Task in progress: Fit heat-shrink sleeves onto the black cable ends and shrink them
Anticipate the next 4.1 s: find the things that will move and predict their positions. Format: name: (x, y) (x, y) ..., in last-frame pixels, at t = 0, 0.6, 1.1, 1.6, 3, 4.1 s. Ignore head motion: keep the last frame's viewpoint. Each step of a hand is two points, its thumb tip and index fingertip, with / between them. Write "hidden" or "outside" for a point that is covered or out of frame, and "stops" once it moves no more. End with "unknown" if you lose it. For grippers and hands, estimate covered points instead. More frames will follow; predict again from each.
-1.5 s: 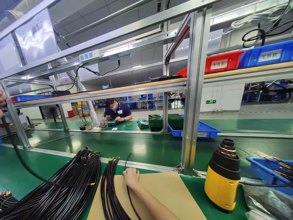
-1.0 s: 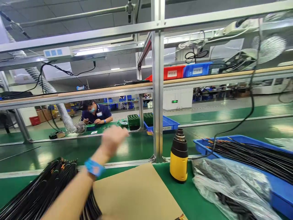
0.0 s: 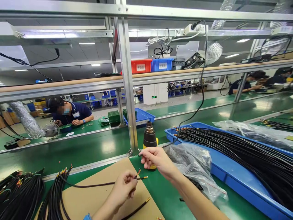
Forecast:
black cable with gold connector: (128, 185) (121, 173) (122, 173) (120, 177) (121, 179) (120, 169)
short black heat-shrink sleeve: (141, 155) (134, 161) (133, 162) (129, 168) (131, 169) (132, 161)
left hand: (139, 178)/(135, 181) (130, 164)/(133, 170) (130, 165)/(131, 177) (131, 168)/(129, 157) (132, 172)/(129, 160) (126, 166)/(125, 174)
right hand: (142, 152)/(141, 157) (133, 155)/(136, 160) (132, 155)/(135, 162) (130, 163)/(131, 167) (129, 175)/(127, 173) (130, 164)/(129, 163)

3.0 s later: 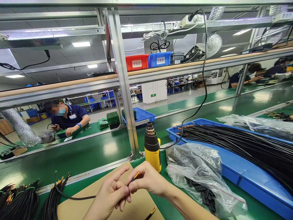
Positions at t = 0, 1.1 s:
black cable with gold connector: (120, 193) (119, 181)
short black heat-shrink sleeve: (130, 182) (132, 171)
left hand: (132, 184)/(129, 167) (126, 177)/(125, 186)
right hand: (129, 189)/(127, 186) (129, 175)/(128, 172)

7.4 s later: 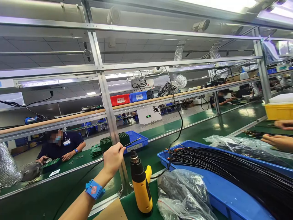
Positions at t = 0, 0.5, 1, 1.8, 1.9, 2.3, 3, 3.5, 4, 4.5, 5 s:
black cable with gold connector: (89, 170) (84, 176) (43, 165) outside outside stops
short black heat-shrink sleeve: (133, 142) (130, 146) (86, 145) outside stops
short black heat-shrink sleeve: hidden hidden hidden hidden hidden outside (118, 202) (117, 203) (118, 207) (117, 210) (115, 210)
left hand: (123, 148)/(122, 151) (119, 152)/(118, 157) (76, 148)/(74, 148) outside outside outside (114, 214)/outside (115, 211)/outside (116, 213)/outside (115, 213)/outside (114, 214)/outside

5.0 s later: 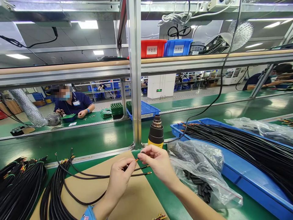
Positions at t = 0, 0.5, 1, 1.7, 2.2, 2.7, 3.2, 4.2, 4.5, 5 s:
black cable with gold connector: (86, 204) (88, 201) (91, 199) (86, 203) (83, 204) (82, 205) (86, 195) (89, 194) stops
short black heat-shrink sleeve: (139, 159) (139, 157) (139, 157) (137, 157) (136, 159) (134, 160) (133, 158) (136, 159) stops
left hand: (136, 161)/(138, 167) (136, 161)/(139, 161) (136, 160)/(138, 161) (134, 163)/(137, 161) (134, 158)/(136, 166) (136, 161)/(137, 160) (131, 163)/(129, 162) (133, 159)/(133, 159) (133, 159)/(132, 158) (132, 159)/(131, 156)
right hand: (138, 155)/(142, 155) (138, 154)/(140, 155) (138, 153)/(142, 153) (135, 154)/(141, 158) (137, 152)/(138, 156) (134, 158)/(137, 161) (136, 153)/(138, 156) (133, 163)/(132, 161) stops

